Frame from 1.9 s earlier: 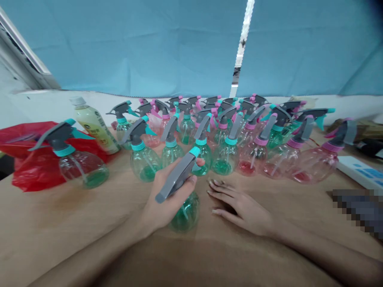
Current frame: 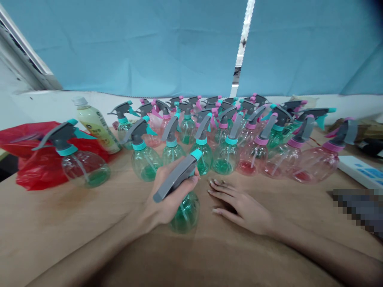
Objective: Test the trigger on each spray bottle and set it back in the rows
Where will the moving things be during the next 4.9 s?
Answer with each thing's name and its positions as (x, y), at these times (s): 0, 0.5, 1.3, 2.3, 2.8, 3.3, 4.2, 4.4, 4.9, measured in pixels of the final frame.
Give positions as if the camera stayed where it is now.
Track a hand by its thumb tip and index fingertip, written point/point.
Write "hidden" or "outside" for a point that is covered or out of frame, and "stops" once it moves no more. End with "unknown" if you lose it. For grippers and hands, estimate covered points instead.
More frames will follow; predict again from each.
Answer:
left hand: (195, 176)/(195, 180) (198, 173)/(202, 162) (197, 173)/(203, 162) (195, 175)/(201, 166) (195, 177)/(194, 179) (197, 173)/(202, 162) stops

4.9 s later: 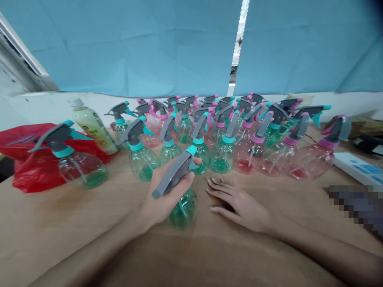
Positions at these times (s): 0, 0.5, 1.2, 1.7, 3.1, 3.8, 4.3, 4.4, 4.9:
green spray bottle with grey trigger head: (180, 197) (180, 197) (179, 198) (180, 197) (180, 196) (179, 197) (179, 197) (179, 198) (174, 203)
left hand: (195, 173)/(198, 160) (195, 173)/(199, 161) (192, 173)/(195, 176) (193, 172)/(197, 162) (192, 171)/(196, 160) (193, 172)/(197, 166) unknown

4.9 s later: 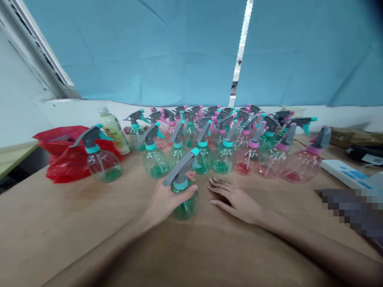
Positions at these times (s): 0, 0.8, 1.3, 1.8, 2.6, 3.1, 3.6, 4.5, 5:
green spray bottle with grey trigger head: (183, 193) (119, 175) (131, 162) (129, 161) (128, 157) stops
green spray bottle with grey trigger head: (154, 155) (154, 155) (155, 159) (155, 159) (165, 206) (198, 204) (195, 186) (192, 183) (192, 183)
left hand: (195, 185)/(193, 178) (114, 159)/(120, 161) (134, 150)/(132, 153) (133, 152)/(124, 142) (180, 198)/(175, 166) (213, 183)/(221, 165) (205, 169)/(215, 159) (201, 170)/(207, 167) (201, 170)/(212, 155)
right hand: (213, 203)/(208, 189) (150, 166)/(157, 151) (144, 160)/(159, 142) (144, 161)/(160, 144) (157, 213)/(161, 188) (191, 234)/(201, 188) (221, 204)/(214, 189) (220, 204)/(213, 185) (220, 203)/(213, 186)

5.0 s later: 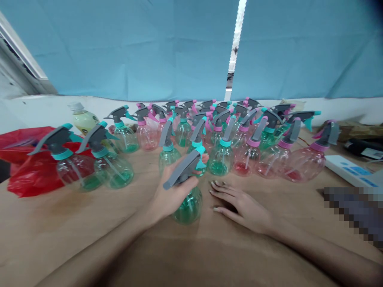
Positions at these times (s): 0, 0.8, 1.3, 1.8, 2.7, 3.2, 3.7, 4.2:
left hand: (194, 178)/(207, 159) (197, 177)/(206, 157) (197, 177)/(204, 171) (197, 177)/(203, 173) (195, 177)/(202, 173) (195, 177)/(204, 164) (195, 176)/(200, 174) (195, 176)/(195, 177)

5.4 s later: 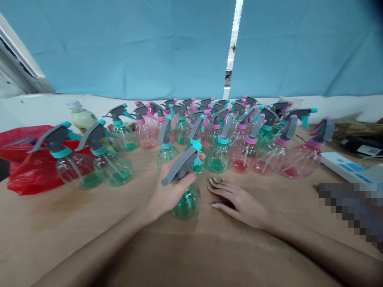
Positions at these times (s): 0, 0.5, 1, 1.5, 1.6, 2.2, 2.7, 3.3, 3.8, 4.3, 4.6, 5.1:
green spray bottle with grey trigger head: (184, 191) (184, 191) (184, 191) (184, 191) (184, 191) (187, 193) (190, 194) stops
left hand: (193, 173)/(196, 171) (193, 174)/(199, 169) (193, 175)/(199, 166) stops

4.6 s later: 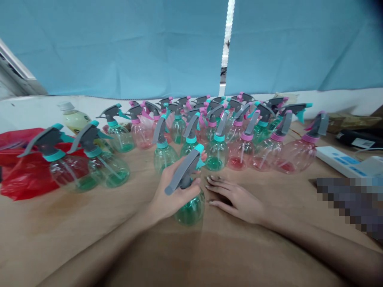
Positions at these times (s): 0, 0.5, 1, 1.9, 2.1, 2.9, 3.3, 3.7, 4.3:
green spray bottle with grey trigger head: (187, 194) (187, 194) (187, 195) (188, 195) (189, 196) (191, 198) (192, 198) (169, 205) (127, 180)
left hand: (200, 180)/(204, 159) (200, 180)/(206, 158) (199, 181)/(206, 159) (197, 179)/(207, 166) (195, 178)/(202, 174) unknown
right hand: (213, 205)/(205, 187) (213, 205)/(204, 187) (213, 205)/(205, 187) (213, 205)/(205, 187) (213, 205)/(205, 187) (212, 204)/(205, 186) (213, 204)/(206, 186) (211, 198)/(205, 183) (165, 171)/(168, 149)

